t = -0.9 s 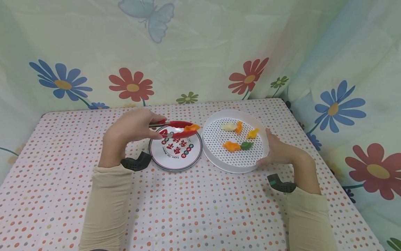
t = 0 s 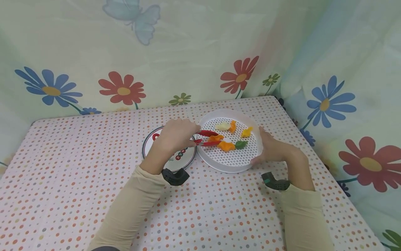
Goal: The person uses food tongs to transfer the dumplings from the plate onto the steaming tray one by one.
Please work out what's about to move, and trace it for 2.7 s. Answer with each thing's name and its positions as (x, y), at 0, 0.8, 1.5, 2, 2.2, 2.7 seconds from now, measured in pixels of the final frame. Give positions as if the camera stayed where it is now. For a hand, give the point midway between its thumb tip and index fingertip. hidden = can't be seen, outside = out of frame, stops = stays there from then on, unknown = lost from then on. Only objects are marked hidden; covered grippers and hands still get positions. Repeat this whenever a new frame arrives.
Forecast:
red-tipped food tongs: (202, 138) (201, 134) (156, 128) (162, 135) (162, 140) (164, 142)
left hand: (205, 142) (204, 136) (157, 128) (164, 135) (164, 138) (167, 140)

